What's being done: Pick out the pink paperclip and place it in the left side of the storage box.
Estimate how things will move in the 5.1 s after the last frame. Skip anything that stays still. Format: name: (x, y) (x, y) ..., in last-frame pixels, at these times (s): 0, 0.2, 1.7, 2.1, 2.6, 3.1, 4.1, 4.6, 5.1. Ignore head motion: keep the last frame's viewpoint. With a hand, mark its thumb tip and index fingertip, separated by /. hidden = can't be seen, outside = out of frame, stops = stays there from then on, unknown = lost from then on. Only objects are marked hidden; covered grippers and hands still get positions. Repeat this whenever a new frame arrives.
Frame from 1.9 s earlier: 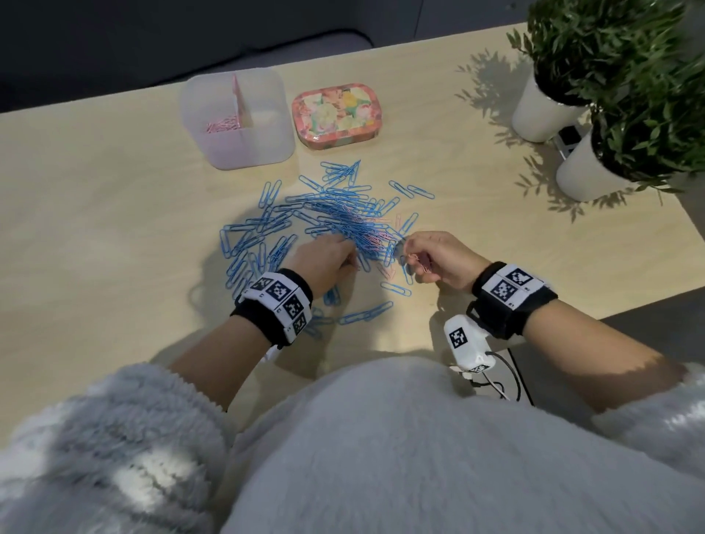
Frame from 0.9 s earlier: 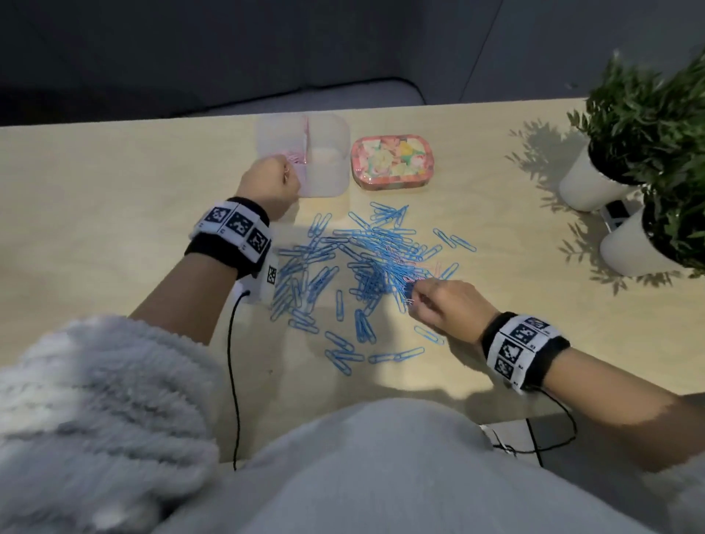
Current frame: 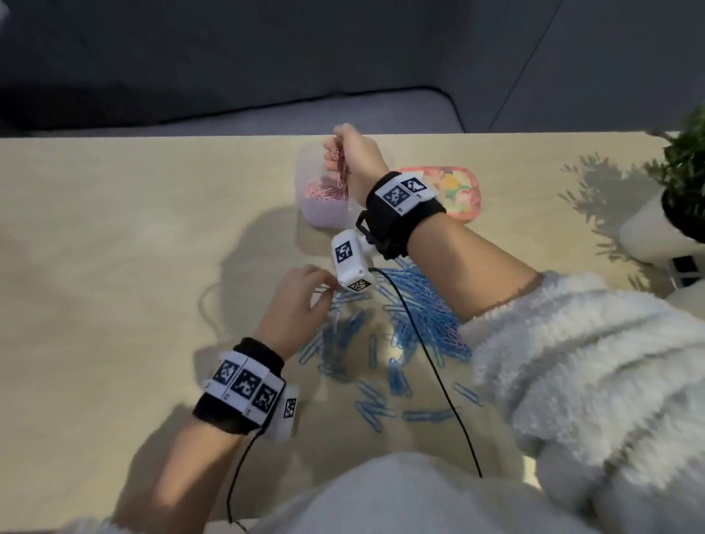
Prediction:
bunch of pink paperclips: (343, 168) (326, 188) hidden hidden hidden hidden hidden hidden hidden
bunch of pink paperclips: hidden hidden (496, 336) (500, 346) (567, 357) (539, 352) hidden hidden hidden
left hand: (329, 292)/(339, 291) (329, 314)/(340, 317) (387, 328)/(390, 326) (417, 341)/(418, 334) (426, 336)/(427, 331) (447, 326)/(455, 327) (462, 348)/(457, 339) (432, 316)/(435, 311) (406, 329)/(414, 332)
right hand: (334, 137)/(330, 148) (333, 129)/(310, 153) (495, 338)/(486, 330) (497, 348)/(499, 349) (536, 353)/(541, 361) (542, 337)/(542, 340) (512, 326)/(531, 341) (514, 332)/(521, 342) (462, 365)/(478, 366)

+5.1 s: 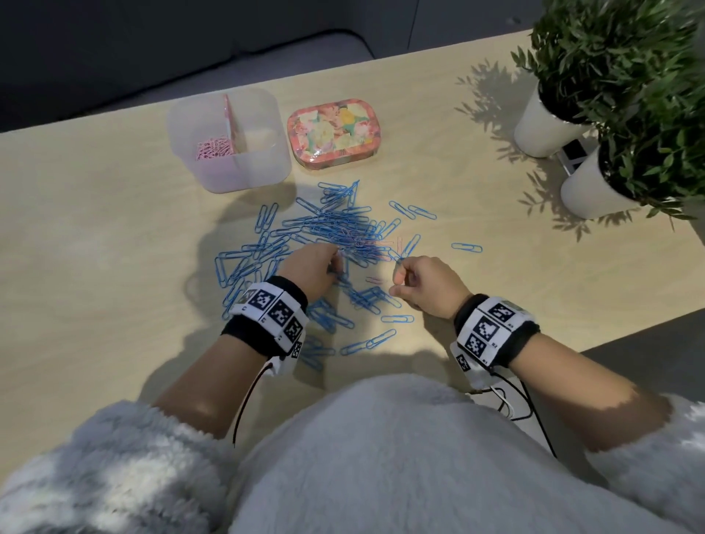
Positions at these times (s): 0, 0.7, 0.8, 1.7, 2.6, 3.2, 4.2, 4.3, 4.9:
bunch of pink paperclips: hidden hidden hidden (415, 249) (404, 256) (397, 260) (415, 245) hidden hidden
left hand: (329, 272)/(338, 273) (365, 276)/(364, 277) (362, 262)/(361, 263) (363, 223)/(361, 243) (346, 258)/(345, 258) (339, 247)/(340, 246) (359, 266)/(354, 268) (353, 253)/(351, 259) (366, 242)/(359, 240)
right hand: (391, 292)/(402, 288) (394, 252)/(409, 254) (393, 259)/(405, 258) (407, 241)/(402, 238) (390, 260)/(395, 268) (389, 269)/(395, 273) (407, 236)/(405, 235) (410, 227)/(408, 230) (391, 248)/(396, 250)

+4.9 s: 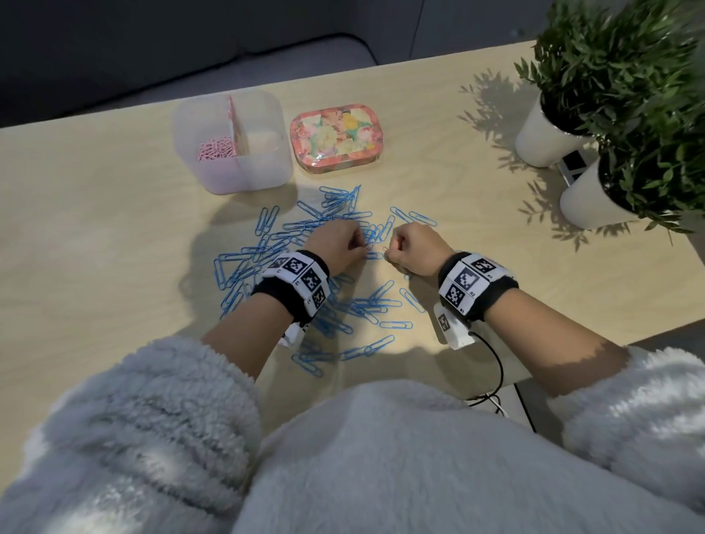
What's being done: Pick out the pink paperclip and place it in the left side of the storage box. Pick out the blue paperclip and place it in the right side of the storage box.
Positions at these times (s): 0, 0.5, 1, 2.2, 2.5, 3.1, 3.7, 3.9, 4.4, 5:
bunch of pink paperclips: hidden hidden hidden (304, 155) (219, 122) (207, 149) hidden hidden hidden hidden
bunch of pink paperclips: hidden hidden (276, 243) (219, 145) hidden hidden hidden hidden hidden hidden
left hand: (366, 247)/(359, 245) (364, 242)/(359, 242) (284, 229)/(287, 234) (195, 116)/(212, 129) (203, 213)/(219, 210) (304, 271)/(312, 253) (335, 265)/(335, 229) (336, 273)/(339, 253) (255, 239)/(244, 219) (283, 234)/(281, 226)
right hand: (391, 254)/(396, 256) (404, 231)/(400, 233) (343, 248)/(356, 252) (291, 144)/(281, 144) (214, 94)/(209, 99) (348, 209)/(335, 216) (383, 239)/(365, 227) (384, 243)/(366, 239) (338, 195)/(335, 195) (318, 221)/(314, 212)

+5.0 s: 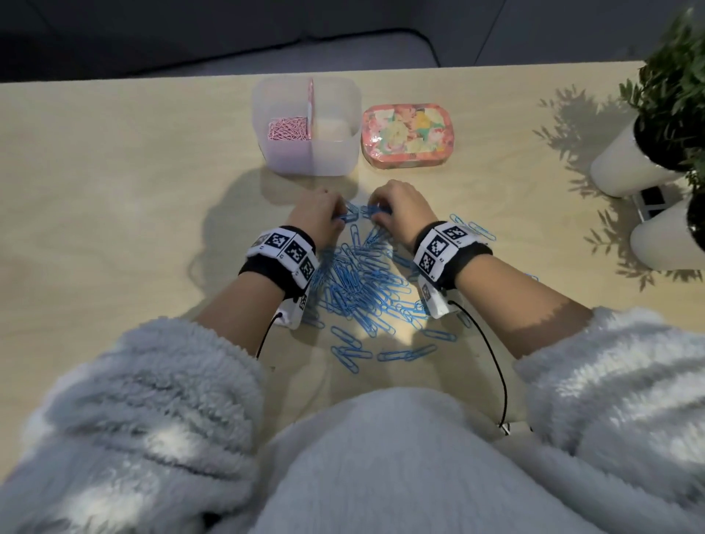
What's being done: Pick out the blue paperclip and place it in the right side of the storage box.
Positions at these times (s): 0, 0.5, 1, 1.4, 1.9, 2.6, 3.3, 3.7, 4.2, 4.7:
bunch of blue paperclips: (372, 209) (374, 122) (351, 127) (333, 131) (333, 131) (333, 131) hidden hidden hidden hidden
bunch of blue paperclips: (350, 212) (346, 169) (342, 116) hidden hidden hidden hidden hidden hidden hidden
bunch of blue paperclips: hidden hidden hidden hidden hidden (379, 234) (346, 99) (338, 128) stops
bunch of blue paperclips: hidden hidden hidden hidden hidden (367, 228) (348, 157) (335, 107) hidden hidden
left hand: (340, 224)/(338, 216) (324, 225)/(328, 223) (332, 121)/(336, 115) (365, 177)/(361, 178) (375, 228)/(364, 219) (360, 235)/(361, 224) (335, 221)/(337, 219) (319, 110)/(328, 106) (347, 160)/(349, 158) (374, 246)/(381, 217)
right hand: (375, 217)/(372, 207) (363, 122)/(368, 120) (370, 89)/(362, 93) (487, 201)/(486, 209) (435, 232)/(436, 225) (388, 243)/(384, 226) (348, 110)/(348, 104) (431, 143)/(418, 139) (524, 287)/(527, 284) (431, 258)/(436, 253)

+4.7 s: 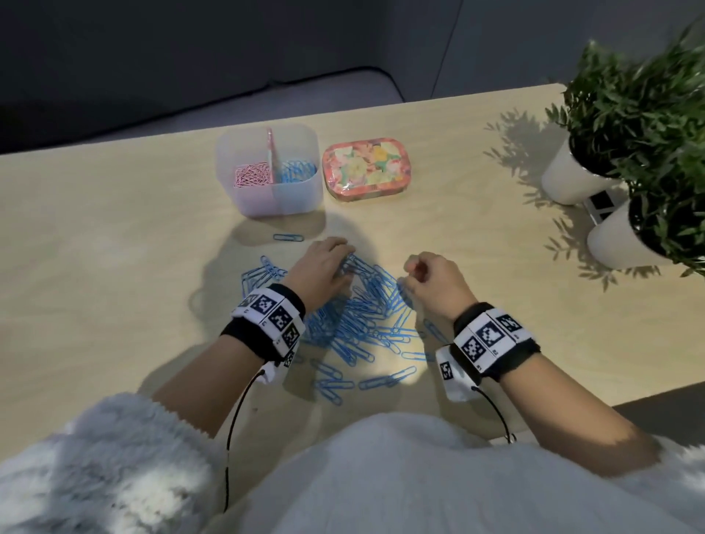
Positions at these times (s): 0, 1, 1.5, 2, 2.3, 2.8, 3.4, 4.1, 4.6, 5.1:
bunch of blue paperclips: hidden (352, 197) (296, 171) (296, 171) (296, 171) hidden hidden hidden hidden hidden
bunch of blue paperclips: hidden hidden hidden hidden hidden (283, 299) (285, 294) (293, 135) (296, 171) (296, 171)
left hand: (346, 276)/(350, 248) (322, 265)/(324, 261) (294, 208)/(298, 210) (291, 168)/(297, 165) (241, 287)/(226, 271) (262, 306)/(263, 289) (271, 300)/(269, 293) (276, 247)/(274, 242) (291, 156)/(287, 151) (329, 282)/(303, 267)
right hand: (401, 282)/(406, 276) (341, 195)/(351, 187) (298, 130)/(298, 138) (359, 184)/(344, 191) (306, 234)/(301, 229) (287, 288)/(268, 280) (296, 288)/(290, 283) (301, 138)/(300, 134) (317, 124)/(308, 114) (412, 329)/(420, 287)

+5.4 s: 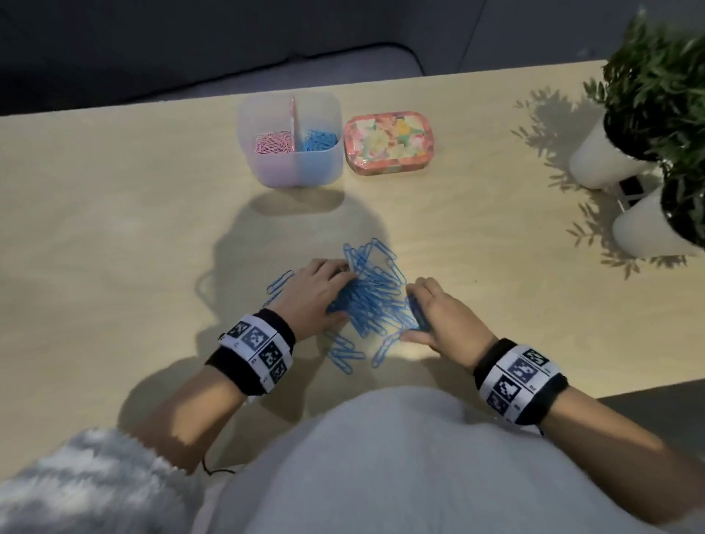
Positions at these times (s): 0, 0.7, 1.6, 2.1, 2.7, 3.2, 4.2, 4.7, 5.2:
bunch of blue paperclips: hidden (361, 272) (320, 112) (318, 137) hidden hidden hidden hidden hidden
bunch of blue paperclips: hidden (345, 272) (318, 233) (311, 97) (317, 138) hidden hidden hidden hidden
bunch of blue paperclips: hidden hidden hidden hidden hidden (368, 280) (360, 171) (315, 139) hidden
bunch of blue paperclips: hidden hidden hidden hidden hidden (339, 278) (327, 256) (307, 180) (331, 137)
left hand: (349, 320)/(350, 277) (340, 280)/(344, 262) (320, 242)/(319, 230) (306, 105)/(308, 96) (330, 231)/(338, 230) (340, 289)/(342, 255) (322, 259)/(326, 253) (299, 186)/(303, 178) (321, 138)/(325, 138)
right hand: (401, 342)/(406, 294) (357, 283)/(353, 261) (326, 123)/(332, 118) (358, 133)/(349, 143) (417, 352)/(425, 295) (378, 290)/(389, 257) (356, 172)/(358, 169) (320, 106)/(312, 106) (412, 176)/(403, 173)

